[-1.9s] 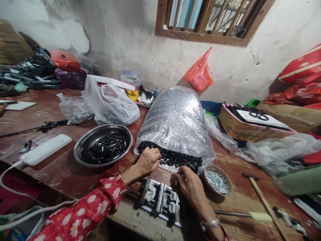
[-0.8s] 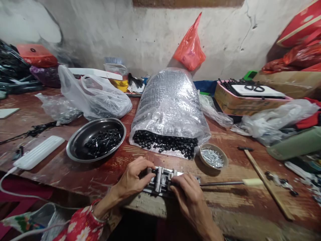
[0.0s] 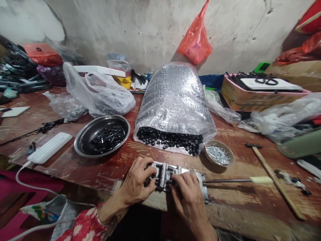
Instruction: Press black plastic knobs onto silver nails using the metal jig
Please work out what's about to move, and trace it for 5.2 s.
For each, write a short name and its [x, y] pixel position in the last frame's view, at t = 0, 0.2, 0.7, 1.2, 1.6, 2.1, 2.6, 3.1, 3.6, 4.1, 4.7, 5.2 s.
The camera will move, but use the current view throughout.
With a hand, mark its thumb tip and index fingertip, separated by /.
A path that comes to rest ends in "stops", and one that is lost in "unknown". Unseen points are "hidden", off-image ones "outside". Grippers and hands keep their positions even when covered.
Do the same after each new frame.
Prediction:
left hand: [152, 178]/[155, 174] [153, 178]/[155, 174] [154, 178]/[154, 174] [154, 177]/[156, 175] [153, 177]/[155, 175] [154, 179]/[156, 180] [154, 177]/[154, 178] [153, 176]/[154, 176] [154, 175]/[154, 175] [163, 148]/[164, 147] [152, 168]/[159, 166] [154, 169]/[161, 166]
right hand: [174, 184]/[171, 179] [174, 185]/[172, 177] [174, 185]/[172, 179] [177, 183]/[176, 181] [180, 185]/[177, 181] [175, 184]/[171, 179] [174, 184]/[171, 182] [174, 183]/[171, 182] [174, 183]/[172, 183] [171, 144]/[168, 147] [179, 165]/[173, 167] [175, 171]/[174, 172]

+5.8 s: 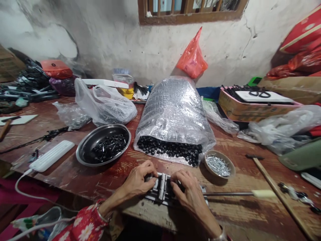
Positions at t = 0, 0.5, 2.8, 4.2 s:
left hand: [152, 179]/[157, 179] [154, 177]/[157, 177] [164, 197]/[168, 191] [157, 187]/[163, 185]
right hand: [173, 183]/[172, 185] [221, 167]/[218, 165] [180, 196]/[179, 199] [174, 180]/[171, 183]

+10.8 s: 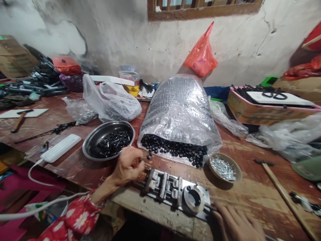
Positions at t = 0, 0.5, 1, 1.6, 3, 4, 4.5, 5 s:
left hand: [146, 165]/[147, 165] [119, 146]/[114, 150] [160, 152]/[160, 151] [159, 156]/[161, 154] [157, 186]/[157, 188] [153, 185]/[155, 188] [164, 156]/[164, 154] [163, 154]/[164, 153]

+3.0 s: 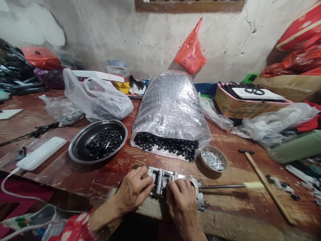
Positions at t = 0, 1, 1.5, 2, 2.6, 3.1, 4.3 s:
left hand: [152, 183]/[152, 185] [148, 183]/[150, 185] [157, 153]/[157, 151] [157, 151]/[158, 150] [151, 171]/[156, 170] [150, 175]/[153, 173] [151, 172]/[153, 173]
right hand: [169, 188]/[168, 190] [171, 187]/[168, 188] [181, 158]/[178, 156] [181, 156]/[179, 157] [178, 180]/[176, 177] [172, 176]/[170, 176] [181, 174]/[177, 174]

